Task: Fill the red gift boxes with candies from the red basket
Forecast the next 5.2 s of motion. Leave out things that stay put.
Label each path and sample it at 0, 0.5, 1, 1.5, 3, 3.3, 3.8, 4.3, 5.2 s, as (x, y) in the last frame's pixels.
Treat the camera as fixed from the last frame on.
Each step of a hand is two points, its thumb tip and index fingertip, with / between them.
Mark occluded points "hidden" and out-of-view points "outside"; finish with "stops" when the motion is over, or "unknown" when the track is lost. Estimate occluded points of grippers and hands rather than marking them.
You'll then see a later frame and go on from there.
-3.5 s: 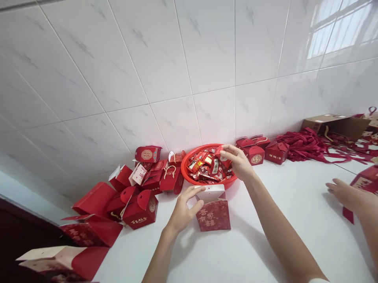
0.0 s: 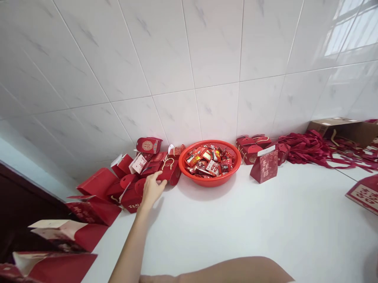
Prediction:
red gift box with rope handles: (169, 171) (170, 170) (172, 186) (202, 202) (209, 207) (211, 206) (209, 209) (215, 211) (216, 211)
left hand: (164, 180)/(162, 172) (164, 181)/(166, 175) (167, 170)/(170, 169) (201, 190)/(208, 193) (209, 212)/(207, 185) (214, 227)/(210, 184) (209, 224)/(212, 206) (210, 226)/(207, 215) (197, 179)/(202, 178)
right hand: (312, 200)/(316, 221) outside (335, 168)/(320, 183) (183, 232)/(179, 241) (210, 213)/(206, 207) (209, 206)/(207, 197) (210, 203)/(208, 199) (216, 203)/(214, 195) (216, 168)/(213, 170)

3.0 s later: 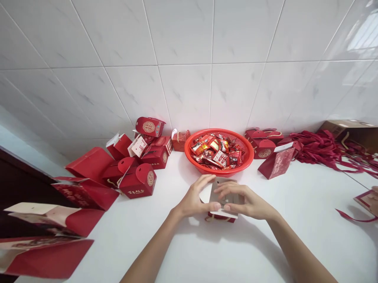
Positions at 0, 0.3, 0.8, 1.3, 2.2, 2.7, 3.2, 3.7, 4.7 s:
left hand: (221, 207)/(218, 177) (223, 220)/(220, 176) (219, 217)/(222, 199) (220, 220)/(217, 208) (210, 170)/(213, 169) (214, 168)/(216, 163) (215, 172)/(211, 171) (218, 160)/(213, 161) (207, 156)/(204, 146)
right hand: (224, 208)/(219, 201) (221, 199)/(218, 190) (221, 196)/(219, 192) (225, 196)/(223, 188) (229, 159)/(224, 162) (222, 159)/(223, 159) (220, 166)/(221, 160) (222, 162)/(220, 158) (224, 156)/(222, 153)

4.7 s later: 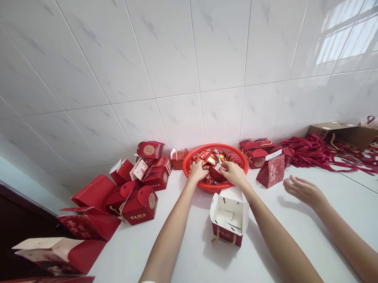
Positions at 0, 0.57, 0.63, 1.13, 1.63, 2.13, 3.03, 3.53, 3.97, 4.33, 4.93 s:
bunch of red and yellow candy packets: hidden hidden hidden (231, 164) (233, 162) (229, 161) (225, 163) (227, 162) (226, 162) (226, 162) (236, 172)
small wrapped candies: hidden hidden hidden hidden hidden (203, 164) (209, 166) (206, 170) (204, 165) (202, 159) (231, 223)
left hand: (206, 171)/(203, 162) (210, 168)/(214, 162) (211, 168)/(216, 162) (208, 173)/(211, 163) unknown
right hand: (222, 169)/(220, 167) (216, 163)/(218, 171) (216, 162)/(219, 172) (229, 155)/(230, 158) (234, 152)/(232, 155) (225, 160)/(228, 158) (218, 162)/(221, 157) (221, 160)/(224, 154) (221, 160)/(224, 155) (223, 159)/(225, 155) (229, 178)/(227, 170)

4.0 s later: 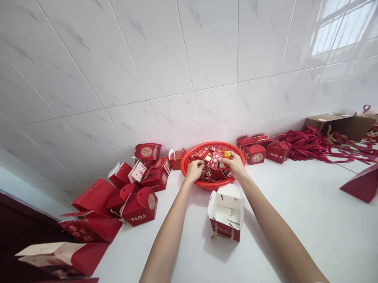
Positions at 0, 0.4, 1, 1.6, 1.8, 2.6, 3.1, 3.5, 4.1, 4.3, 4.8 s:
bunch of red and yellow candy packets: (223, 160) (222, 160) (230, 169) (225, 207) (230, 210) (232, 212) (232, 214) hidden hidden hidden hidden
small wrapped candies: (202, 164) (199, 158) (228, 219) hidden hidden hidden hidden hidden hidden hidden hidden
left hand: (203, 166)/(206, 165) (198, 160)/(200, 158) (209, 198)/(213, 195) (217, 219)/(212, 194) (217, 220)/(212, 196) (217, 216)/(213, 194) (217, 219)/(214, 193) (221, 213)/(220, 198) (225, 216)/(224, 201) (215, 209)/(217, 198) (215, 207)/(211, 194)
right hand: (217, 158)/(220, 152) (218, 157)/(221, 153) (224, 176)/(222, 167) (224, 190)/(219, 181) (229, 194)/(223, 190) (234, 208)/(227, 204) (250, 220)/(233, 198) (232, 219)/(220, 195) (230, 210)/(223, 192) (234, 202)/(229, 194) (227, 209)/(222, 200)

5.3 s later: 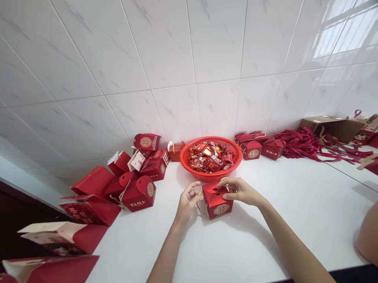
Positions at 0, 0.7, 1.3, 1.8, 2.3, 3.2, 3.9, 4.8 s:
red gift box with rope handles: (217, 200) (218, 201) (219, 201) (259, 172) (257, 158) stops
red gift box with gold emblem: (139, 193) (139, 193) (139, 193) (139, 193) (139, 193) (139, 193) (187, 198) (211, 196)
left hand: (202, 194)/(200, 184) (210, 195)/(208, 183) (216, 203)/(214, 183) (207, 197)/(210, 192) (209, 199)/(214, 202) (171, 185)/(171, 179) (178, 191)/(176, 182) (208, 196)/(210, 189)
right hand: (221, 196)/(217, 190) (217, 193)/(219, 191) (213, 188)/(215, 194) (263, 152)/(263, 156) (254, 147)/(256, 152) (250, 152)/(253, 148) (222, 182)/(220, 181) (216, 200)/(208, 198)

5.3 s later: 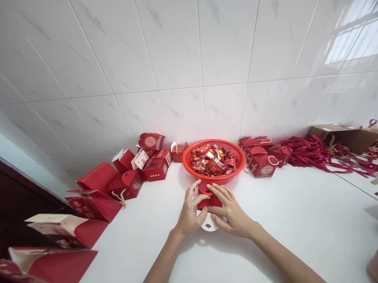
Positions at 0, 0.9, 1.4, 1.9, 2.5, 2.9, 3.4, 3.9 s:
left hand: (204, 206)/(209, 199) (213, 204)/(203, 193) (215, 206)/(200, 191) (187, 201)/(193, 187) (194, 205)/(198, 189) (197, 204)/(198, 186) (191, 187)/(192, 180) (205, 177)/(206, 178)
right hand: (214, 213)/(205, 211) (220, 206)/(212, 200) (220, 203)/(214, 194) (222, 198)/(219, 190) (219, 195)/(218, 188) (223, 189)/(224, 185) (234, 182)/(230, 181) (233, 184)/(228, 182)

